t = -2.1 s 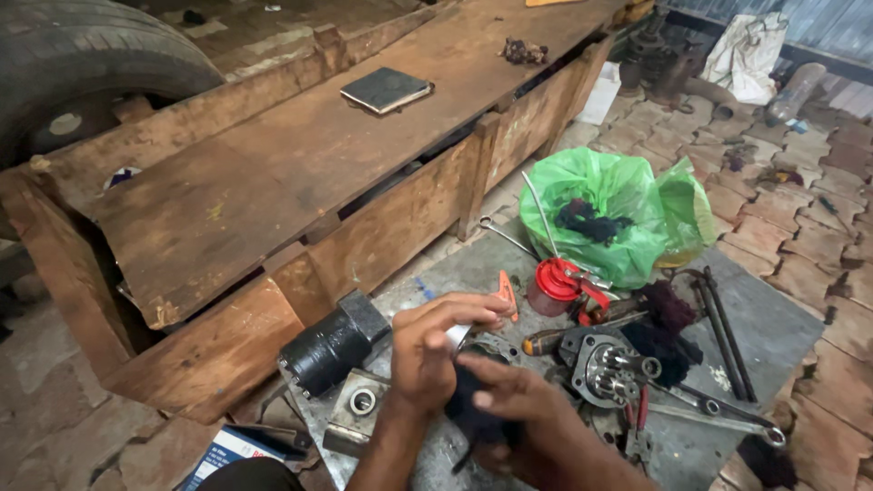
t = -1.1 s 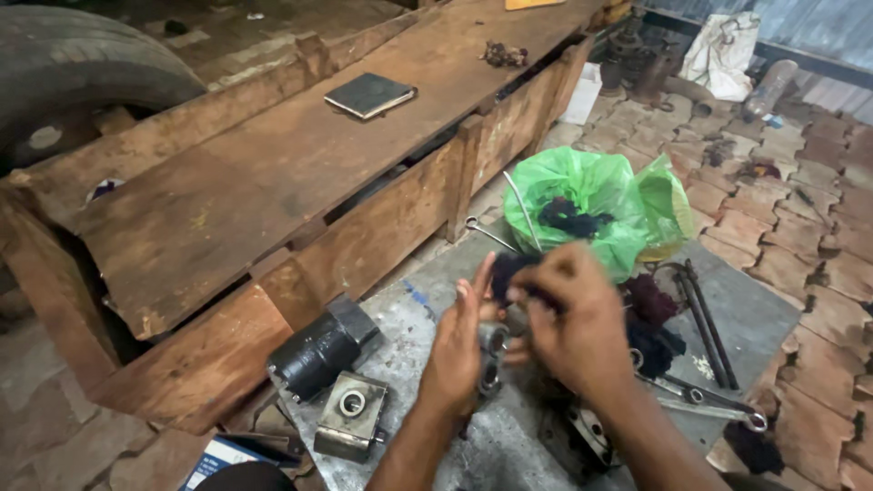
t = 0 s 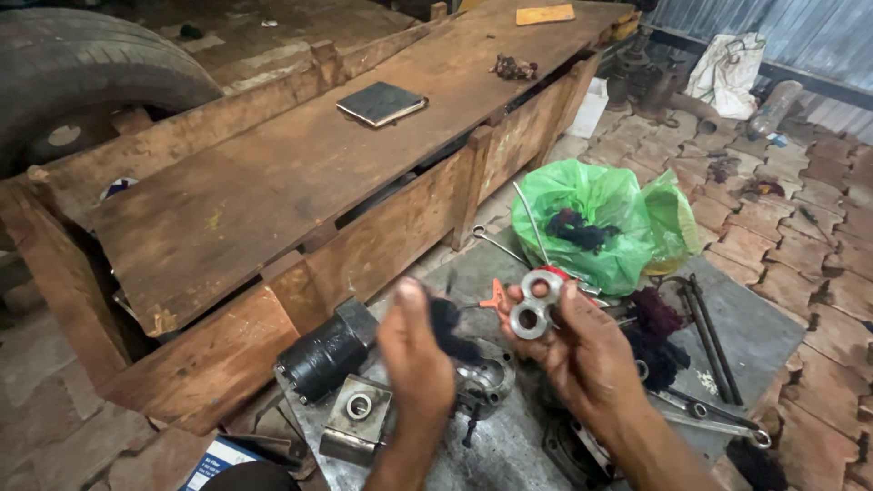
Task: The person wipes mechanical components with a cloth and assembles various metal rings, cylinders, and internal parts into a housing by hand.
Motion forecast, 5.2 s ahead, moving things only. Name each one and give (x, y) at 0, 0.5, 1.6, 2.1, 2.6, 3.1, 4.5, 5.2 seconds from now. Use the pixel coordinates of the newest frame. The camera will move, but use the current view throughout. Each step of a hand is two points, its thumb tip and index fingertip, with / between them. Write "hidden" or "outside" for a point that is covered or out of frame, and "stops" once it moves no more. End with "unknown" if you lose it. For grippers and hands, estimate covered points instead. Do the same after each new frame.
figure-eight metal bushing block: (535, 304) (493, 372) (526, 349) (541, 327) (532, 354) (514, 346) (476, 396) (453, 323)
dark blue wiping rag: (447, 327) (487, 294) (509, 319) (508, 332) (520, 325) (481, 313) (480, 340) (536, 305)
left hand: (418, 285)/(448, 289) (477, 284)/(498, 290) (518, 330)/(526, 273) (492, 305)/(519, 262) (525, 323)/(536, 281) (468, 292)/(482, 261) (452, 279)/(498, 310) (406, 296)/(455, 281)
right hand: (571, 290)/(537, 290) (502, 339)/(483, 338) (532, 325)/(515, 327) (556, 300)/(517, 289) (536, 328)/(522, 310) (529, 316)/(492, 308) (474, 390)/(482, 339) (537, 308)/(543, 277)

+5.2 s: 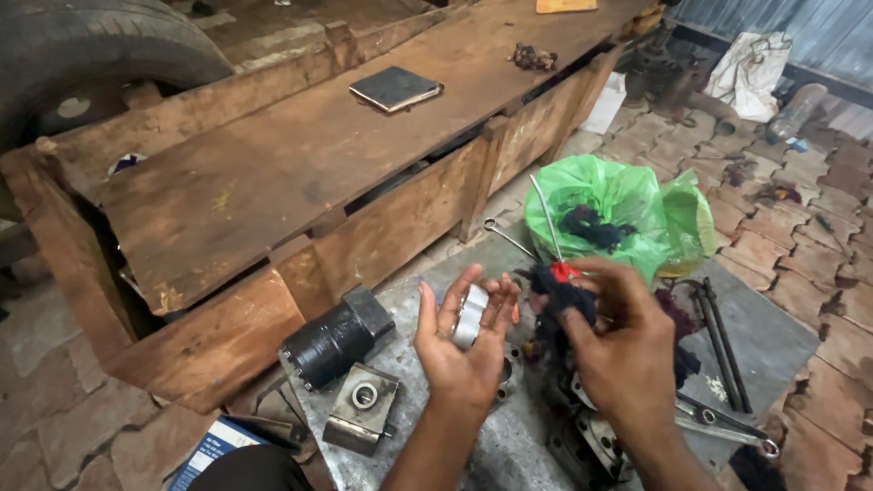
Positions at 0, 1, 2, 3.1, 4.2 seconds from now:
figure-eight metal bushing block: (469, 316) (475, 331) (518, 262) (543, 283) (491, 292)
dark blue wiping rag: (559, 303) (477, 301) (574, 335) (577, 344) (715, 298)
left hand: (422, 286)/(473, 274) (422, 284)/(481, 279) (481, 235)/(534, 261) (515, 299)/(520, 264) (479, 289)/(489, 266)
right hand: (559, 305)/(567, 274) (489, 316)/(496, 311) (546, 302)/(552, 277) (577, 283)/(551, 282) (684, 284)/(684, 278)

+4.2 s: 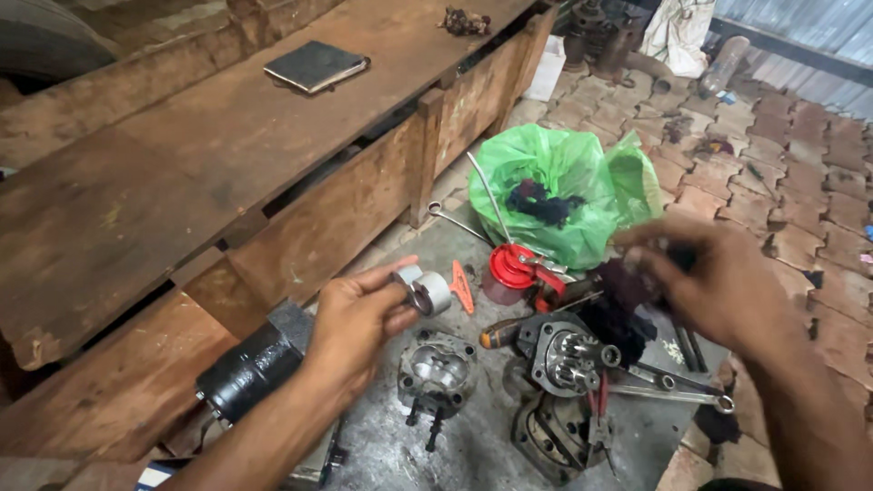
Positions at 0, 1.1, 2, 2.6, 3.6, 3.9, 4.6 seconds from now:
figure-eight metal bushing block: (423, 289) (426, 286) (428, 287) (427, 292) (420, 313) (419, 302) (430, 306)
dark blue wiping rag: (655, 270) (608, 348) hidden hidden (561, 374) (535, 387) (526, 390)
steel pump gear with shaft: (573, 374) (573, 374) (562, 375) (558, 374) (530, 304) (506, 320) (496, 325)
left hand: (408, 287)/(419, 259) (404, 284)/(418, 267) (401, 286)/(417, 265) (404, 289)/(419, 272) (405, 354)/(443, 256) (411, 352)/(434, 247) (423, 355)/(441, 255)
right hand: (622, 259)/(623, 251) (590, 374)/(599, 350) (575, 383)/(610, 405) (569, 372)/(590, 386) (579, 298)/(570, 337) (549, 308)/(539, 339) (533, 317)/(527, 352)

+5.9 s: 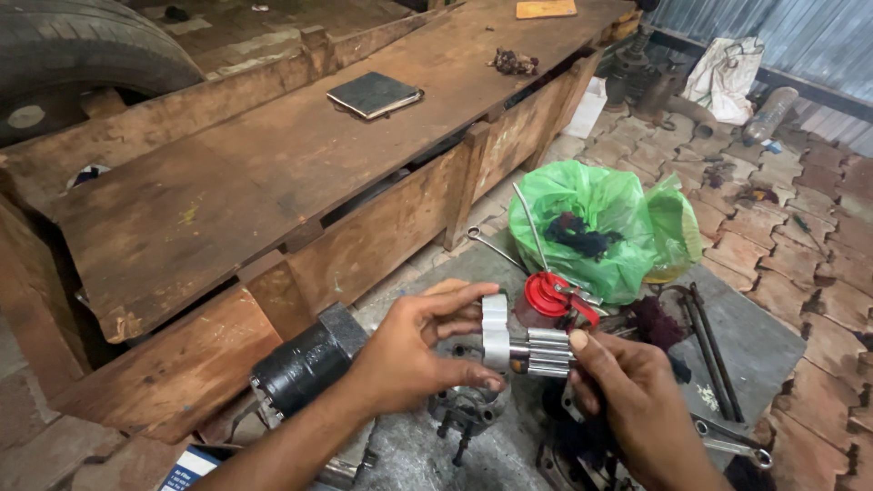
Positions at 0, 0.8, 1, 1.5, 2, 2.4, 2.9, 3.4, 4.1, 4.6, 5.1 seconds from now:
figure-eight metal bushing block: (495, 331) (511, 340) (510, 339) (509, 367) (519, 354) (527, 346) (527, 340) (546, 325) (524, 344) (505, 321) (523, 358)
dark blue wiping rag: (584, 430) (563, 418) (558, 420) (556, 417) (560, 415) (567, 410) (573, 412) (577, 412) (573, 415) (600, 389) (567, 413)
steel pump gear with shaft: (547, 352) (546, 354) (545, 355) (544, 350) (556, 338) (566, 336) (563, 342) (575, 340) (562, 344) (560, 345) (556, 351)
left hand: (494, 379)/(502, 290) (512, 390)/(516, 304) (511, 392)/(518, 299) (507, 330)/(485, 392) (486, 329)/(505, 363) (495, 350)/(522, 325) (501, 382)/(532, 314) (510, 430)/(549, 347) (520, 372)/(517, 329) (500, 351)/(512, 312) (514, 369)/(524, 330)
right hand: (578, 340)/(569, 379) (533, 374)/(528, 340) (533, 377)/(530, 347) (535, 357)/(528, 339) (554, 345)/(544, 330) (564, 344)/(556, 323) (560, 349)/(548, 325) (563, 349)/(553, 323) (567, 347)/(552, 330) (546, 370)/(561, 327) (542, 363)/(538, 340)

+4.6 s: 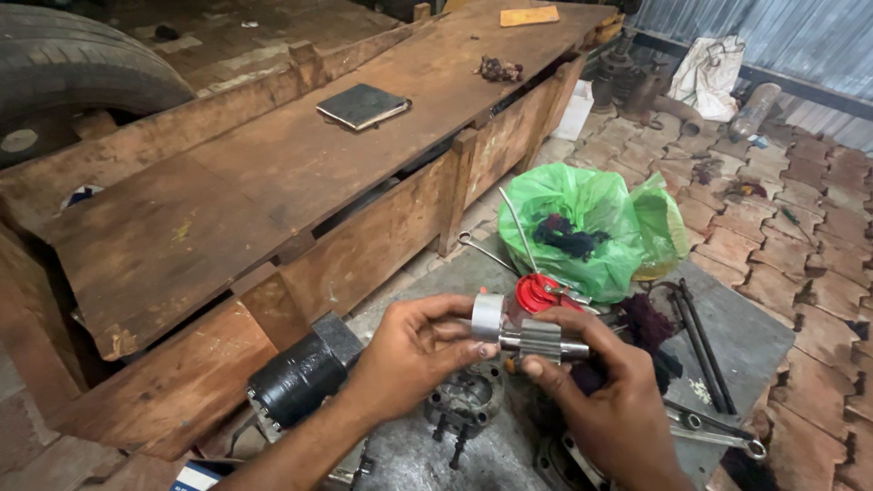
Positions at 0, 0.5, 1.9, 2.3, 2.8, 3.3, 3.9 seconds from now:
figure-eight metal bushing block: (487, 319) (506, 355) (511, 330) (513, 322) (518, 337) (519, 353) (530, 310)
dark blue wiping rag: (580, 382) (551, 407) (552, 405) (556, 407) (559, 404) stops
steel pump gear with shaft: (540, 341) (539, 347) (546, 334) (547, 337) (555, 329) (552, 329) (559, 332)
left hand: (483, 349)/(495, 311) (496, 366)/(504, 328) (491, 349)/(502, 311) (459, 323)/(505, 307) (451, 324)/(509, 325) (465, 327)/(509, 354) (461, 333)/(519, 330)
right hand: (527, 365)/(542, 323) (525, 359)/(521, 337) (540, 342)/(536, 317) (543, 346)/(536, 321) (553, 336)/(543, 315) (550, 335)/(536, 320) (550, 336)/(536, 320)

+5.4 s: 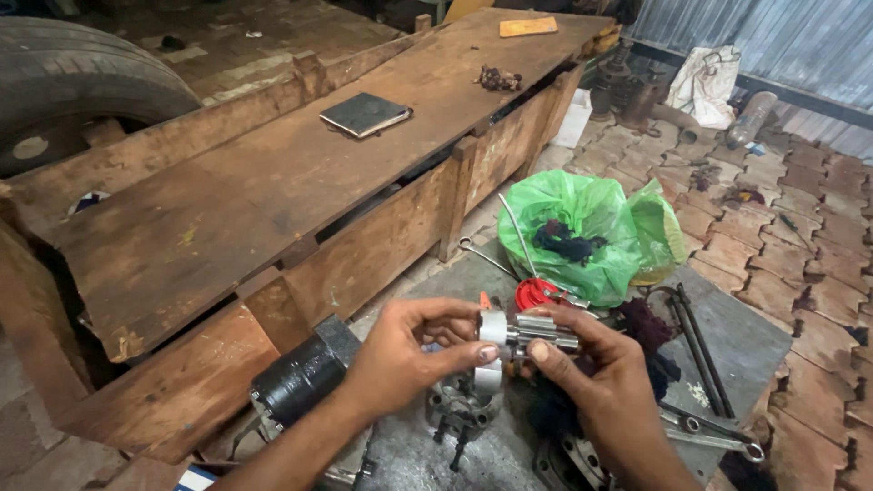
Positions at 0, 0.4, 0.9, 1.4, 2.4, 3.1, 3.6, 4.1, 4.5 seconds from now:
figure-eight metal bushing block: (491, 348) (491, 356) (487, 349) (496, 339) (485, 323) (484, 327) (485, 328) (480, 328) (481, 320)
dark blue wiping rag: (552, 400) (559, 391) (552, 392) (554, 408) (631, 452) (625, 442) (624, 438) (565, 371) (563, 365)
steel pump gear with shaft: (536, 336) (532, 337) (529, 334) (536, 340) (591, 400) (588, 401) (589, 403) hidden hidden
left hand: (491, 358)/(496, 323) (487, 352)/(487, 336) (488, 359)/(489, 315) (488, 365)/(493, 308) (482, 328)/(482, 295) (482, 331)/(481, 297) (484, 332)/(482, 299) (470, 340)/(479, 294) (456, 320)/(474, 286)
right hand: (533, 352)/(529, 321) (524, 365)/(530, 319) (532, 356)/(530, 320) (534, 340)/(520, 321) (592, 430)/(606, 396) (592, 424)/(617, 397) (589, 410)/(616, 413) (523, 353)/(536, 321) (519, 360)/(540, 300)

